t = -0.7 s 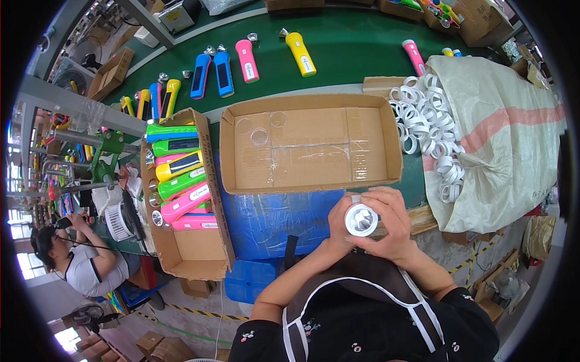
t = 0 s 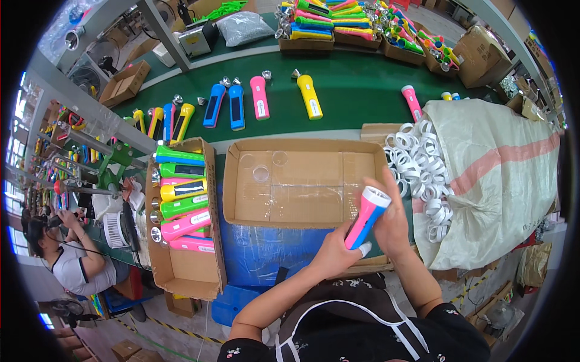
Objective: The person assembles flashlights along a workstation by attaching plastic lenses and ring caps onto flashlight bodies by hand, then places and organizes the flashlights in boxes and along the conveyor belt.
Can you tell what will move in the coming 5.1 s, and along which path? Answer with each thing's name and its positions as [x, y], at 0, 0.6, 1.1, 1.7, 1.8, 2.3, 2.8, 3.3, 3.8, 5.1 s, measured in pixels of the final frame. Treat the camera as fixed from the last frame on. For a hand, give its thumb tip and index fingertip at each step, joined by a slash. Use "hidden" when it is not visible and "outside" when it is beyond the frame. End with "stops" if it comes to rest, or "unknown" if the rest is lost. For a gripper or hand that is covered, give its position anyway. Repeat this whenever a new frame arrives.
pink and blue flashlight: [366, 219] [372, 97] [404, 101] stops
green and yellow flashlight: [310, 97] [313, 92] [360, 125] [325, 244] [325, 249] [321, 247] [332, 245] [355, 242] [352, 270] [349, 275]
silver reflector cup: [296, 74] [296, 74] [354, 95] [327, 234] [324, 240] [326, 239] [332, 242] [345, 239] hidden hidden
clear plastic lens: [279, 158] [279, 158] [279, 158] [279, 158] [279, 158] [276, 156] [355, 234] hidden hidden hidden
white ring cap: hidden hidden hidden hidden hidden hidden hidden [436, 233] [376, 238] [360, 251]
left hand: [367, 244]/[356, 226] [319, 112]/[296, 91] [355, 127]/[348, 96] [340, 248]/[329, 218] [338, 247]/[328, 223] [338, 240]/[329, 229] [341, 245]/[332, 229] [356, 244]/[353, 234] [348, 245]/[355, 246] [361, 268]/[356, 251]
right hand: [375, 202]/[365, 189] [366, 105]/[375, 93] [376, 99]/[373, 90] [347, 248]/[334, 243] [347, 243]/[335, 238] [285, 165]/[279, 156] [349, 230]/[346, 223] [424, 240]/[430, 240] [389, 245]/[379, 236] [364, 249]/[372, 250]

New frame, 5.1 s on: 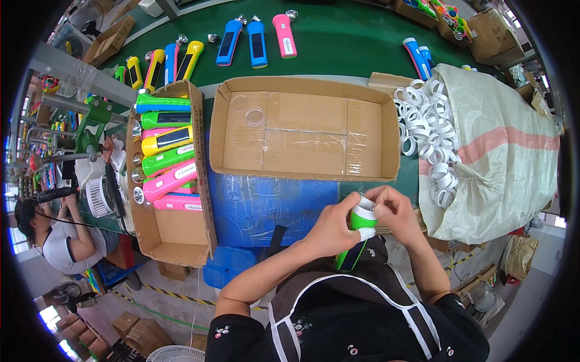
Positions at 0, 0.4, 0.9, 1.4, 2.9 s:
right hand: [370, 209]/[378, 211] [376, 215]/[376, 218] [377, 222]/[377, 222] [375, 217]/[374, 209] [367, 218]/[366, 207]

